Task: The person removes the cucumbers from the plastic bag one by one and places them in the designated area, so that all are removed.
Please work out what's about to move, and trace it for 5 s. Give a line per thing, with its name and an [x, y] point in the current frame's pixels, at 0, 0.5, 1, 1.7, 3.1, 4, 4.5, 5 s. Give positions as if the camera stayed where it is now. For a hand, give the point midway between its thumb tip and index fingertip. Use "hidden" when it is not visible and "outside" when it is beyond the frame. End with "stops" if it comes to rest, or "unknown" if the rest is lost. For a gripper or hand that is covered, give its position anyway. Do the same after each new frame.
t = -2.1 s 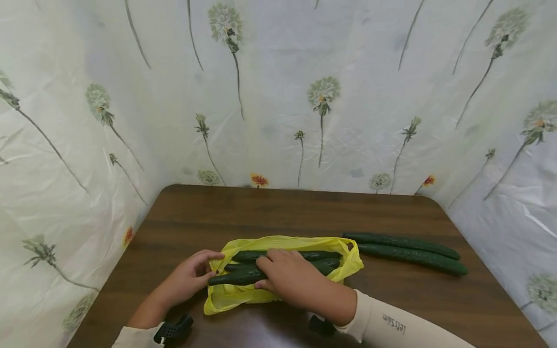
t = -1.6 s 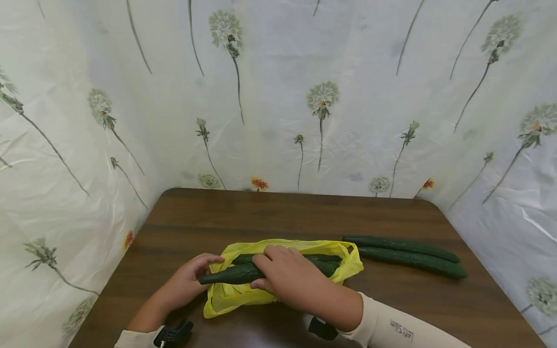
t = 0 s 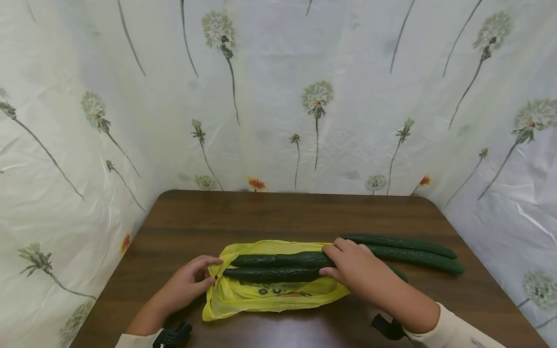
dark green cucumber: [344, 261] [368, 253] [384, 258] [403, 260] [416, 268] [416, 269] [417, 271] [418, 274]
right hand: [331, 262] [350, 253] [368, 256] [389, 261] [397, 263] [397, 263] [398, 266] [399, 269]

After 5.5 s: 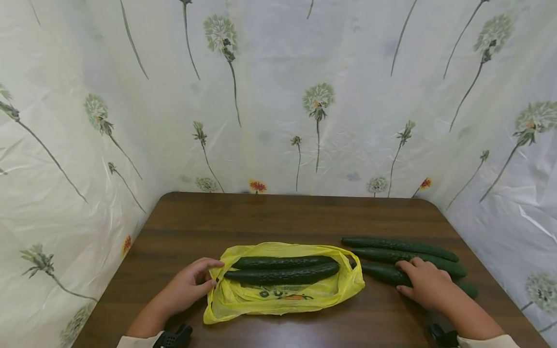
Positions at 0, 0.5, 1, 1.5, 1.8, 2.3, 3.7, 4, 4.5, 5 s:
right hand: [400, 273] [391, 267] [375, 252] [344, 251] [330, 252] [307, 260] [285, 276] [285, 279] [283, 287] [280, 287]

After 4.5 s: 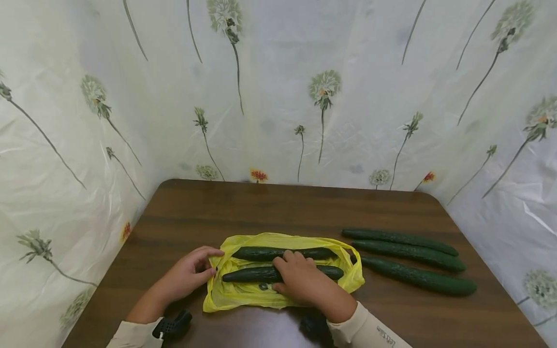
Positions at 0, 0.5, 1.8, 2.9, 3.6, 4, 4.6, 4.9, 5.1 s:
dark green cucumber: [283, 275] [283, 274] [289, 270] [347, 258] [387, 266] [408, 275] [430, 289] stops
right hand: [283, 277] [280, 276] [287, 274] [336, 260] [373, 264] [388, 271] [407, 278] stops

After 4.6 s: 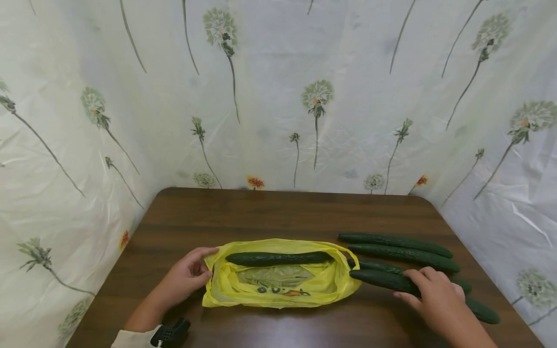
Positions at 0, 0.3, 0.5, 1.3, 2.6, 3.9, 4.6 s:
right hand: [403, 280] [405, 282] [406, 284] [406, 287] [385, 255] [300, 260] [286, 262]

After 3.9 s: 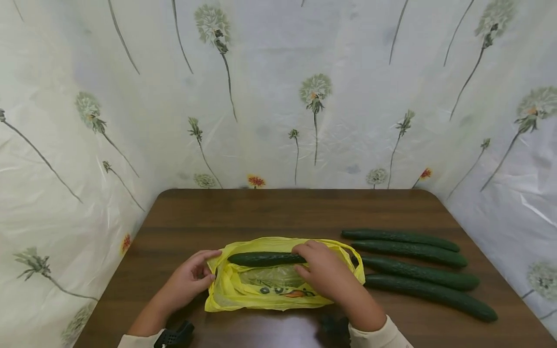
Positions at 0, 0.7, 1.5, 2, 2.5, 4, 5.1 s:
right hand: [302, 259] [289, 261] [282, 262] [280, 258] [277, 259] [271, 252] [264, 253]

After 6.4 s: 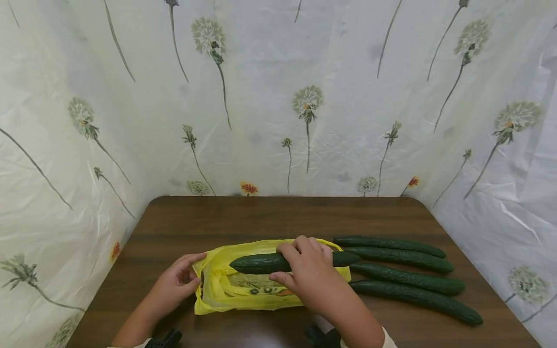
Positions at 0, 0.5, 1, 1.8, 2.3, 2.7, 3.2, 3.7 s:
dark green cucumber: [296, 261] [315, 269] [334, 274] [368, 289] [389, 298] [396, 304] [401, 307] [403, 306]
right hand: [284, 262] [299, 268] [316, 271] [346, 281] [363, 288] [368, 296] [373, 298] [372, 297]

